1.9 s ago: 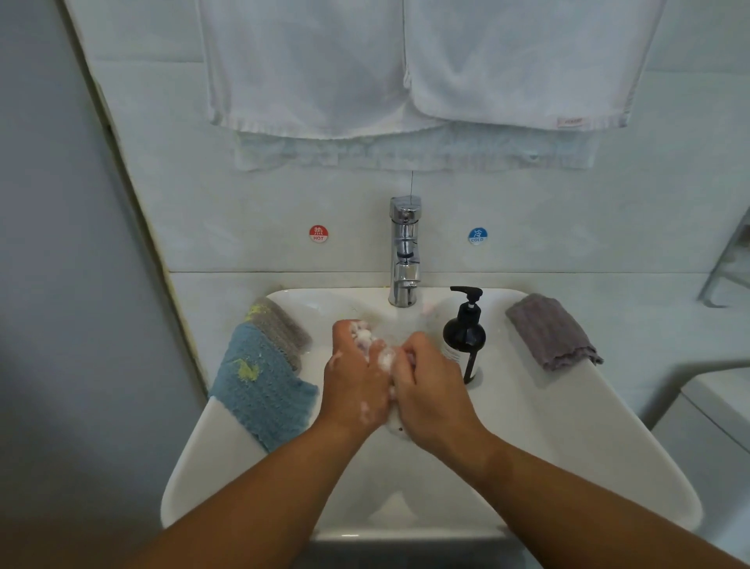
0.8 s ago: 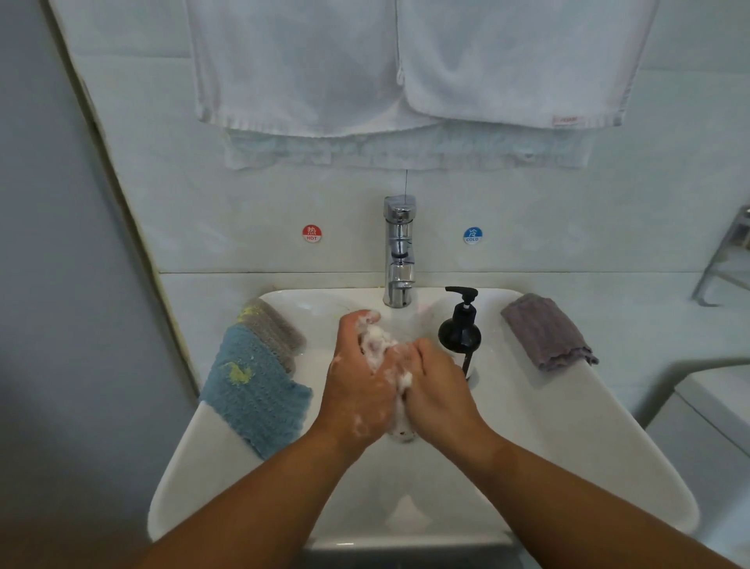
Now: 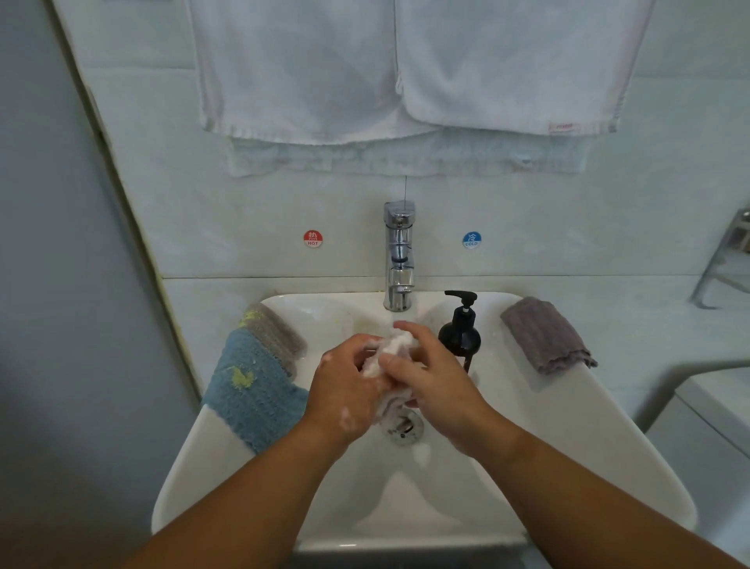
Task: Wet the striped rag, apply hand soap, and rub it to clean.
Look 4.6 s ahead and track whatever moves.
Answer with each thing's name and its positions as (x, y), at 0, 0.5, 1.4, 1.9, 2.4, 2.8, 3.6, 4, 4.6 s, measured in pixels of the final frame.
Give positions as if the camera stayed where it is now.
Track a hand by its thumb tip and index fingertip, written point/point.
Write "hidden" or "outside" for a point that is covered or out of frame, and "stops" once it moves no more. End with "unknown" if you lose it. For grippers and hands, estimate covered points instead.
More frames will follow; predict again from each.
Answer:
purple and white striped rag: (391, 358) (409, 365) (401, 366) (391, 353) (405, 341) (411, 332) (404, 347) (404, 349) (384, 338)
left hand: (405, 362)/(395, 344) (392, 344)/(399, 334) (375, 340)/(378, 333) (387, 334)/(387, 339) (402, 335)/(405, 330) (403, 321)/(410, 319) (393, 333)/(400, 335) (388, 334)/(402, 335) (372, 316)/(377, 313)
right hand: (386, 349)/(389, 327) (431, 318)/(417, 325) (416, 345)/(406, 336) (405, 333)/(399, 338) (413, 328)/(406, 337) (418, 319)/(415, 322) (412, 345)/(408, 350) (408, 341)/(409, 346) (391, 344)/(387, 357)

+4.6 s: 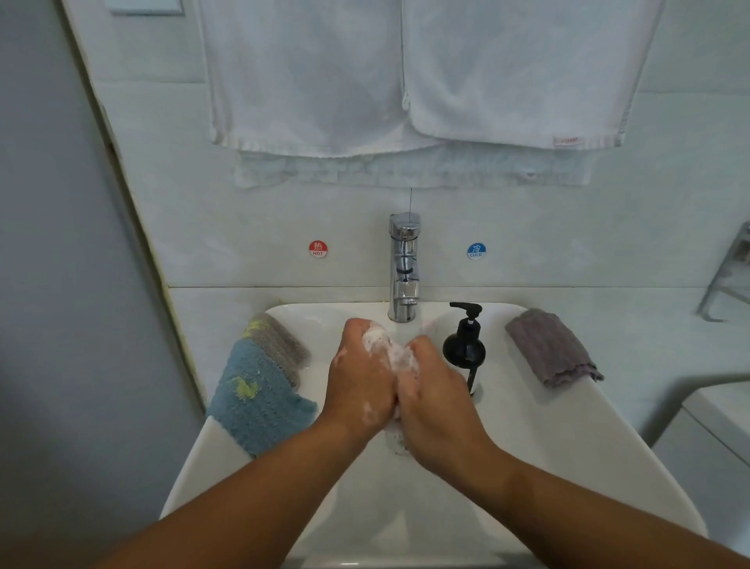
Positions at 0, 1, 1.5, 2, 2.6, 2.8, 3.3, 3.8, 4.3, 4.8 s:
purple and white striped rag: (389, 351) (412, 358) (397, 350) (395, 353) (407, 356) (397, 353) (406, 356) (408, 357) (397, 360) (402, 352)
left hand: (377, 329)/(382, 326) (406, 354)/(413, 346) (385, 330)/(391, 320) (382, 340)/(391, 335) (394, 343)/(403, 338) (386, 341)/(395, 338) (404, 345)/(407, 348) (394, 342)/(399, 337) (381, 341)/(385, 332) (390, 342)/(396, 337)
right hand: (397, 357)/(392, 370) (418, 361)/(415, 367) (405, 370)/(401, 366) (407, 353)/(404, 363) (413, 364)/(409, 365) (406, 352)/(402, 359) (412, 347)/(412, 346) (413, 367)/(415, 359) (397, 382)/(400, 376) (414, 347)/(411, 353)

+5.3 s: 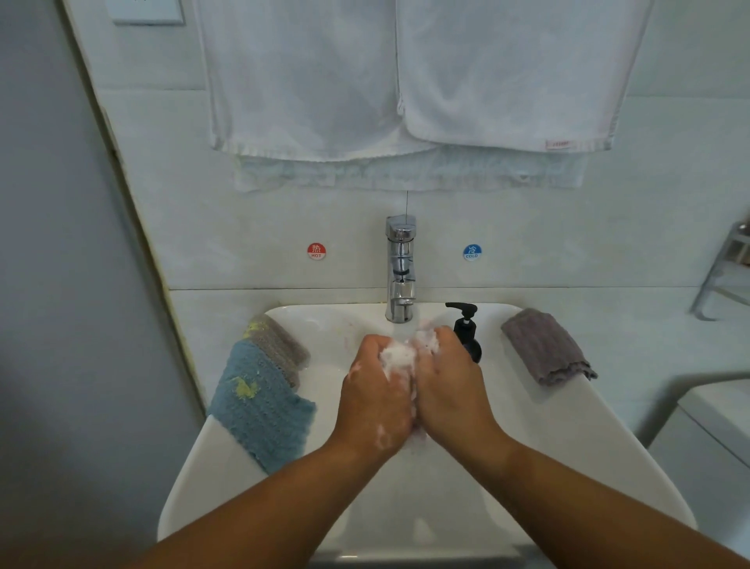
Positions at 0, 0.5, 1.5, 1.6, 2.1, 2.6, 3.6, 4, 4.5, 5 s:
purple and white striped rag: (407, 355) (401, 353) (389, 371) (391, 371) (400, 370) (398, 364) (403, 363) (398, 361) (394, 365) (405, 362)
left hand: (394, 352)/(401, 342) (389, 339)/(393, 328) (369, 362)/(377, 342) (373, 367)/(382, 347) (383, 368)/(390, 354) (370, 358)/(377, 344) (385, 340)/(394, 329) (382, 331)/(386, 330) (378, 350)/(382, 345) (397, 354)/(398, 356)
right hand: (419, 343)/(414, 344) (408, 358)/(400, 365) (421, 378)/(402, 349) (426, 378)/(405, 347) (428, 378)/(403, 357) (408, 354)/(405, 344) (409, 369)/(404, 384) (398, 362)/(399, 384) (405, 354)/(403, 368) (418, 343)/(417, 355)

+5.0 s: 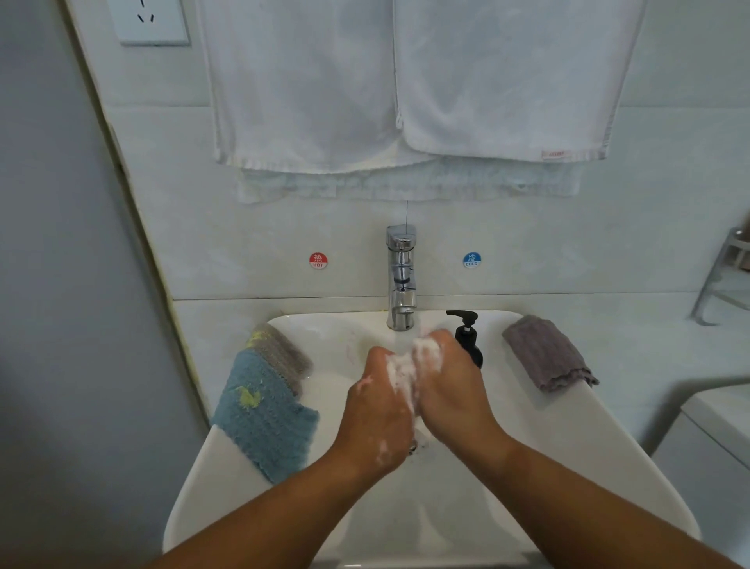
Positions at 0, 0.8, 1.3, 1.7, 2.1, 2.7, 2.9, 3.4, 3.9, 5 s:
left hand: (398, 362)/(400, 364) (404, 361)/(409, 366) (391, 350)/(396, 348) (392, 354)/(397, 348) (400, 352)/(408, 345) (390, 357)/(398, 356) (390, 355)/(399, 348) (384, 353)/(394, 345) (401, 362)/(398, 347) (396, 372)/(392, 355)
right hand: (419, 351)/(418, 363) (420, 355)/(422, 364) (417, 370)/(411, 375) (410, 380)/(407, 390) (419, 369)/(414, 376) (408, 363)/(410, 368) (409, 387)/(405, 389) (410, 377)/(404, 385) (414, 351)/(410, 357) (404, 232)/(402, 228)

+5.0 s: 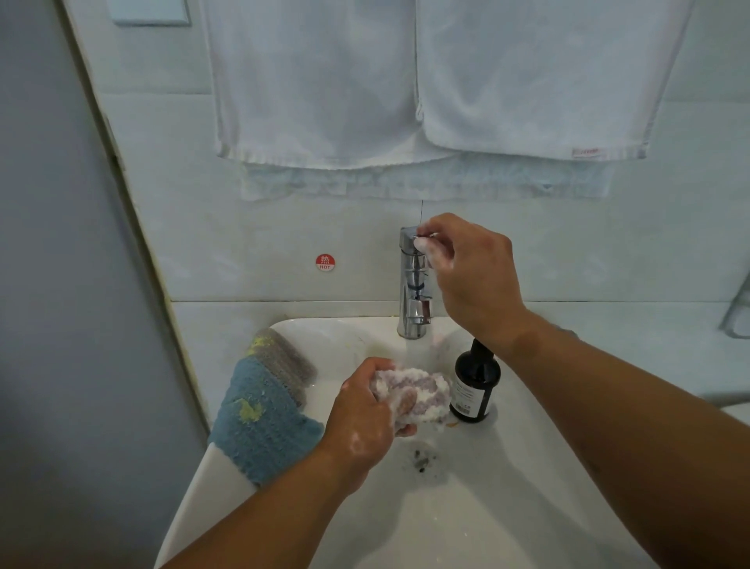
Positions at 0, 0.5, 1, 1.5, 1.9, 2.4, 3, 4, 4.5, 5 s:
purple and white striped rag: (414, 395) (420, 405) (422, 404) (405, 396) (399, 385) (418, 372) (425, 363) (409, 394) (412, 388) (412, 409)
left hand: (409, 387)/(405, 368) (411, 391)/(414, 375) (414, 395)/(415, 378) (407, 380)/(404, 369) (380, 382)/(394, 358) (405, 361)/(412, 348) (421, 343)/(423, 354) (400, 361)/(405, 373) (401, 379)/(401, 362) (400, 361)/(405, 390)
right hand: (422, 236)/(420, 231) (423, 220)/(419, 215) (437, 278)/(445, 267) (420, 384)/(413, 389) (415, 355)/(413, 374) (418, 370)/(411, 393) (438, 341)/(431, 353) (407, 363)/(418, 392) (417, 372)/(415, 363) (414, 358)/(408, 396)

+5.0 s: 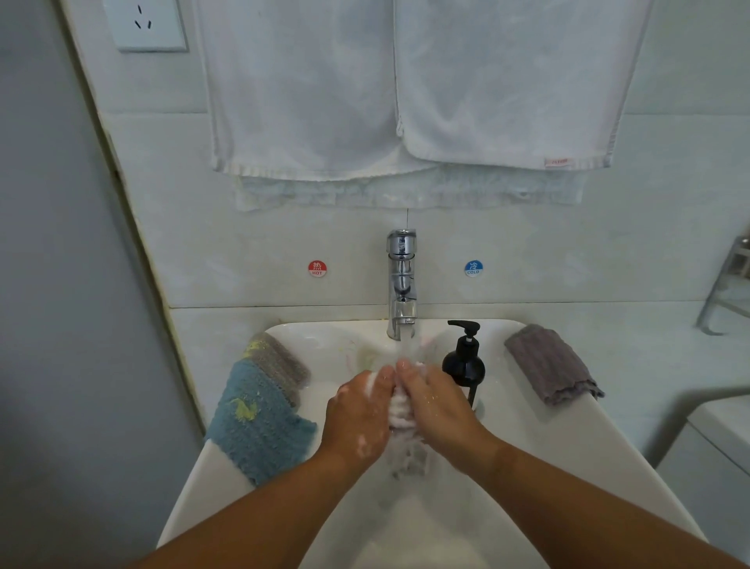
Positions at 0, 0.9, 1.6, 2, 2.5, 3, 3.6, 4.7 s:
purple and white striped rag: (398, 405) (402, 390) (400, 367) (399, 374) (399, 366) (405, 382) (401, 370) (404, 381)
left hand: (387, 360)/(393, 388) (386, 361)/(392, 373) (381, 342)/(389, 348) (379, 347)/(388, 354) (384, 351)/(391, 362) (392, 360)/(399, 374) (395, 353)/(396, 349) (397, 363)/(388, 346)
right hand: (400, 356)/(396, 393) (414, 352)/(406, 368) (395, 352)/(394, 370) (395, 367)/(398, 387) (401, 358)/(394, 368) (414, 340)/(412, 350) (405, 353)/(397, 352) (406, 361)/(406, 351)

